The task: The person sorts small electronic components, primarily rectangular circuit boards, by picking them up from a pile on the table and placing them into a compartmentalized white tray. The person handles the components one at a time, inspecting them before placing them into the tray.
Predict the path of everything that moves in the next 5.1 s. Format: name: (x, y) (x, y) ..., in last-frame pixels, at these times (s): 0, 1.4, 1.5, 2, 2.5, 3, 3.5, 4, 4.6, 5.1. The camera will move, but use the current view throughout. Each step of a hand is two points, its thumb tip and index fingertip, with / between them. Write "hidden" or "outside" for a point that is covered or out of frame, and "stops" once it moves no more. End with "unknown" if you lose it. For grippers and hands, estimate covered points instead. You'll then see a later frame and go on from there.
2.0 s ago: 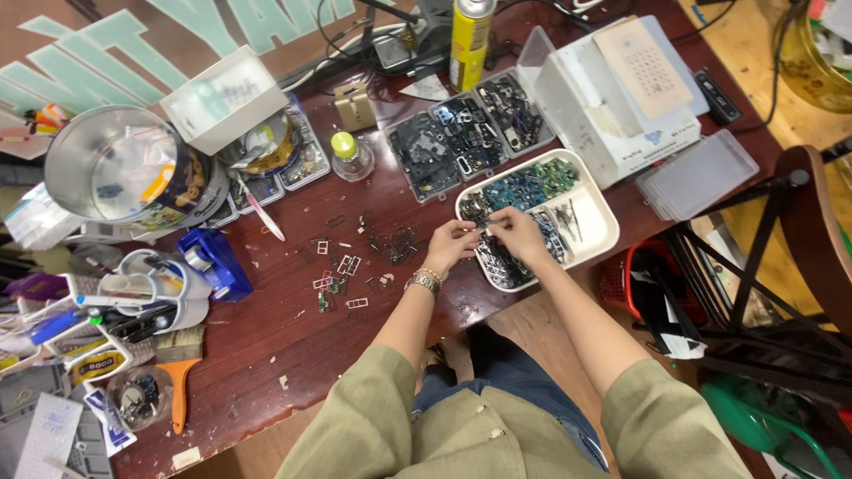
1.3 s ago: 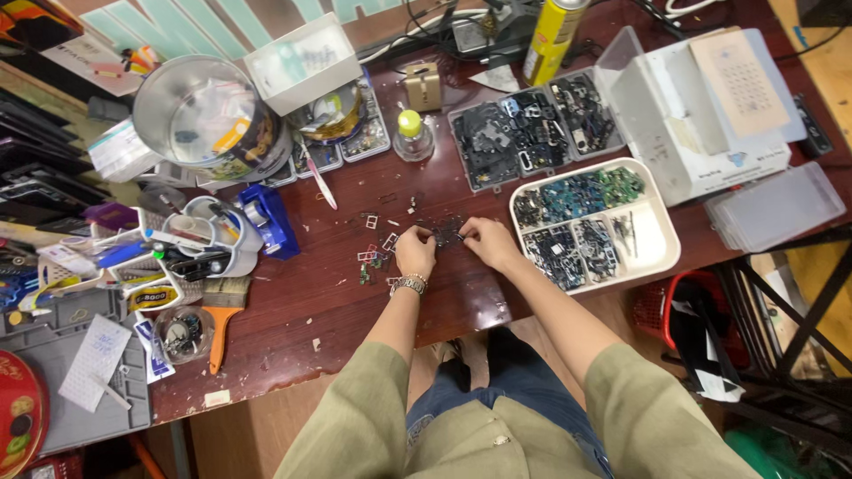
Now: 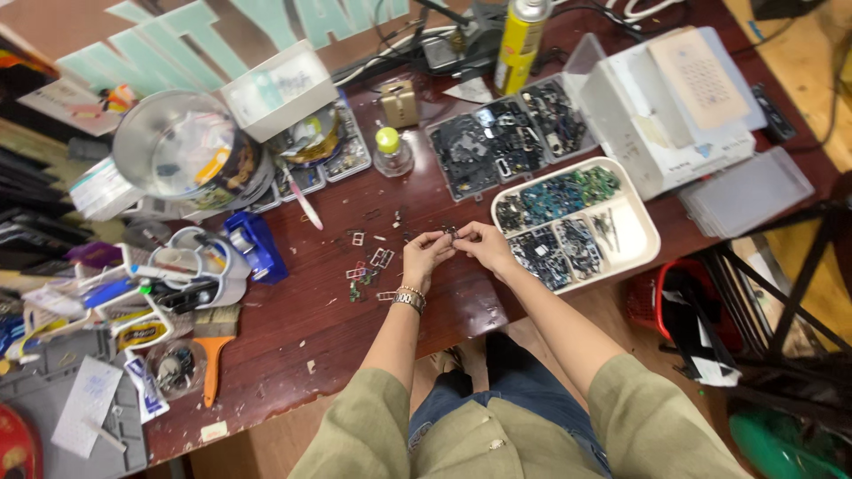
thin dark component: hidden hidden hidden hidden hidden hidden hidden hidden (435, 228) (519, 226)
left hand: (445, 238)/(445, 235) (423, 240)/(420, 238) (412, 248)/(411, 246) (401, 247)/(397, 244) (407, 242)/(401, 238) (402, 243)/(392, 239) (401, 235)/(401, 230) (397, 232)/(386, 229) (429, 231)/(427, 225) (515, 227)/(513, 224)
right hand: (455, 244)/(456, 239) (483, 246)/(485, 237) (460, 248)/(460, 241) (429, 251)/(433, 237) (442, 236)/(441, 230) (439, 235)/(435, 236) (417, 219)/(414, 217) (439, 227)/(442, 226) (441, 222)/(444, 224) (525, 220)/(525, 220)

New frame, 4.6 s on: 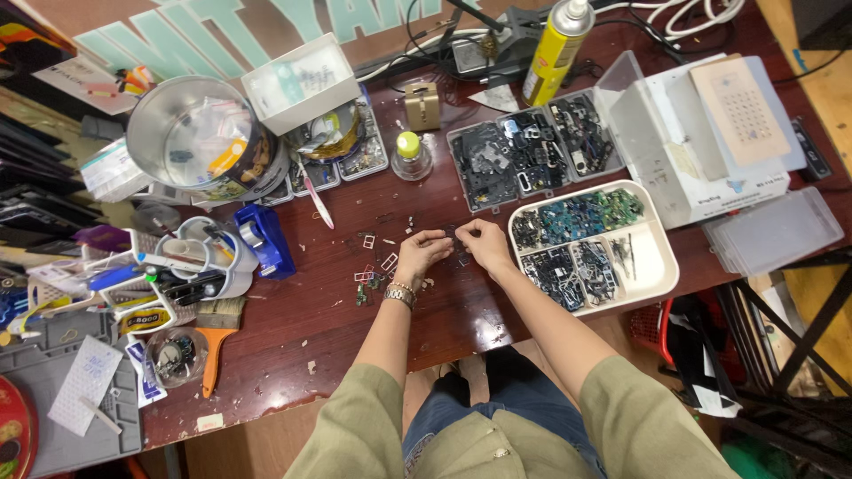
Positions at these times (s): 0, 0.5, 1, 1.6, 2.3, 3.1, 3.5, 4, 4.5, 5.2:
thin dark component: (451, 238) (538, 244) (614, 244) hidden hidden hidden hidden hidden hidden hidden
small dark frame piece: hidden hidden hidden hidden hidden (402, 211) (402, 217) (440, 208) (554, 235) (646, 254)
left hand: (445, 241)/(443, 234) (533, 245)/(531, 241) (592, 256)/(595, 255) (570, 243)/(570, 246) (410, 229)/(404, 228) (400, 217)/(393, 218) (401, 222)/(395, 219) (431, 214)/(429, 211) (551, 240)/(547, 236) (643, 254)/(647, 250)
right hand: (458, 233)/(460, 236) (545, 239)/(544, 239) (625, 256)/(620, 248) (588, 257)/(585, 253) (462, 232)/(461, 223) (410, 213)/(407, 202) (411, 221)/(410, 212) (446, 211)/(442, 209) (561, 236)/(559, 234) (652, 261)/(656, 258)

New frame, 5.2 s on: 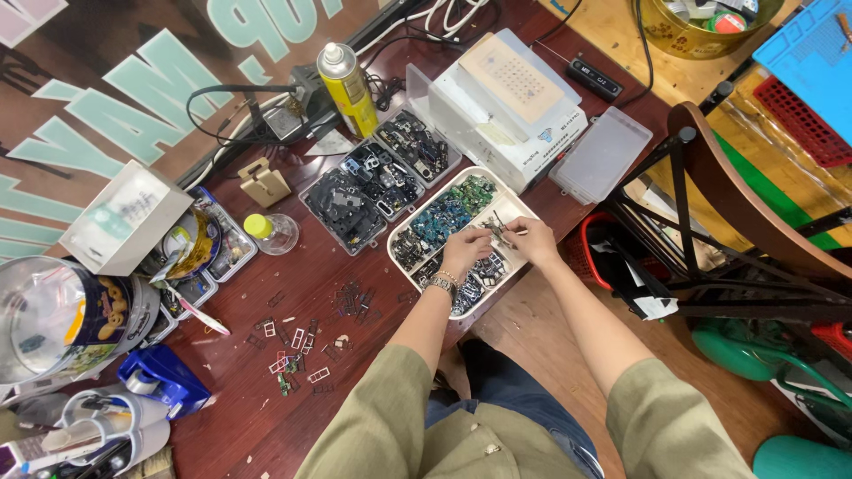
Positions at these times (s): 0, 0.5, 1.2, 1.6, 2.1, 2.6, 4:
left hand: (490, 236)/(494, 229) (473, 235)/(478, 231) (385, 277)/(387, 274) (310, 314)/(304, 310) (332, 309)/(315, 297) (319, 295)/(315, 296) (402, 282)/(399, 278)
right hand: (505, 235)/(508, 231) (496, 244)/(509, 238) (416, 281)/(418, 262) (342, 298)/(342, 285) (342, 294)/(337, 284) (343, 293)/(340, 279) (427, 285)/(423, 276)

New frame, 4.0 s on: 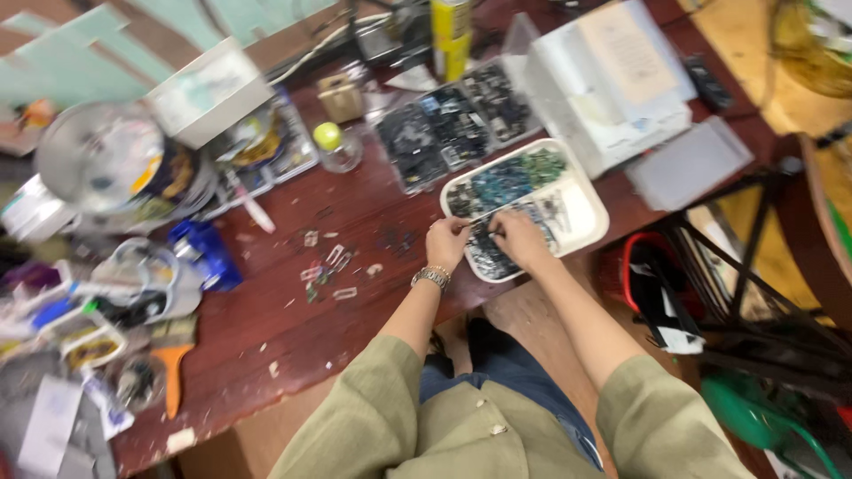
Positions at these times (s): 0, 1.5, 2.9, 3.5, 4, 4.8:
left hand: (468, 229)/(466, 225) (303, 262)/(301, 259) (454, 236)/(458, 232) (392, 252)/(385, 248) (396, 237)/(391, 235) (458, 232)/(457, 228)
right hand: (495, 238)/(494, 229) (330, 250)/(331, 243) (491, 231)/(498, 215) (415, 241)/(408, 224) (408, 233)/(411, 230) (486, 223)/(491, 220)

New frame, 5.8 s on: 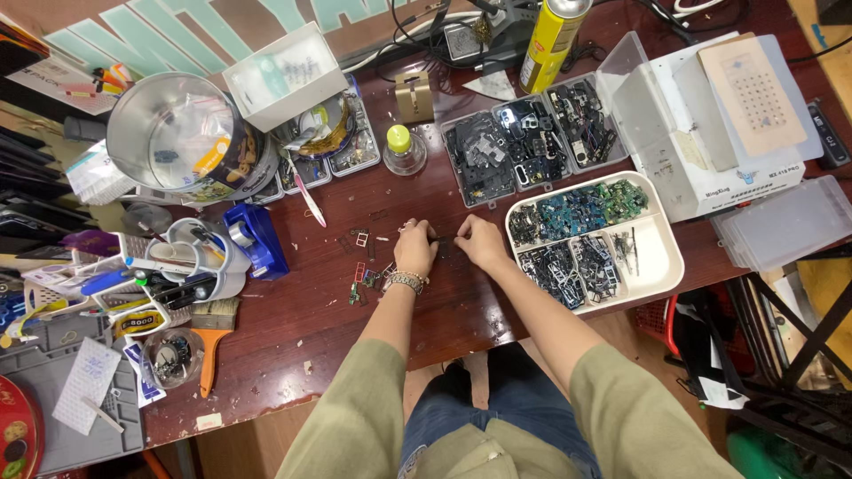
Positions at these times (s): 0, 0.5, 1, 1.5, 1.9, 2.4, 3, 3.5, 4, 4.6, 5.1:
white rectangular SIM tray: (393, 304) (393, 304) (393, 304) (393, 304) (393, 304) (393, 304) (393, 304) (393, 304) (393, 304) (395, 299) (404, 279)
small dark SIM tray: hidden (453, 232) (548, 241) (617, 260) hidden hidden hidden hidden hidden hidden hidden
left hand: (435, 245)/(430, 237) (444, 239)/(446, 235) (538, 249)/(541, 246) (581, 280)/(586, 254) (487, 257)/(489, 254) (441, 264)/(432, 262) (463, 252)/(462, 247) (533, 273)/(530, 269) (480, 264)/(483, 263) (386, 308)/(381, 299) (398, 289)/(395, 283)
right hand: (456, 241)/(464, 235) (455, 235)/(452, 230) (551, 245)/(549, 241) (620, 272)/(625, 258) (506, 268)/(507, 259) (462, 284)/(463, 273) (487, 260)/(489, 251) (565, 275)/(566, 266) (524, 277)/(529, 267) (407, 301)/(419, 295) (415, 288)/(422, 284)

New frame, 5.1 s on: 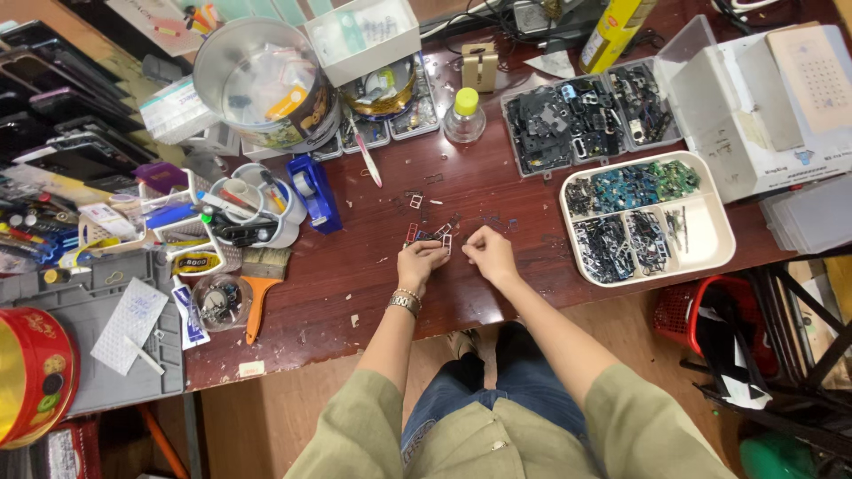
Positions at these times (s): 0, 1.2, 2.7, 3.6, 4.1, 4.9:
silver-edged SIM tray: (443, 230) (443, 230) (458, 203) (584, 232) hidden hidden
left hand: (445, 248)/(441, 243) (565, 236)/(562, 235) (454, 207)/(455, 201) (591, 238)/(589, 232) (604, 240)/(597, 236) (469, 225)/(463, 216)
right hand: (463, 247)/(470, 245) (603, 234)/(609, 230) (477, 207)/(474, 199) (623, 237)/(626, 229) (615, 238)/(612, 236) (514, 229)/(515, 212)

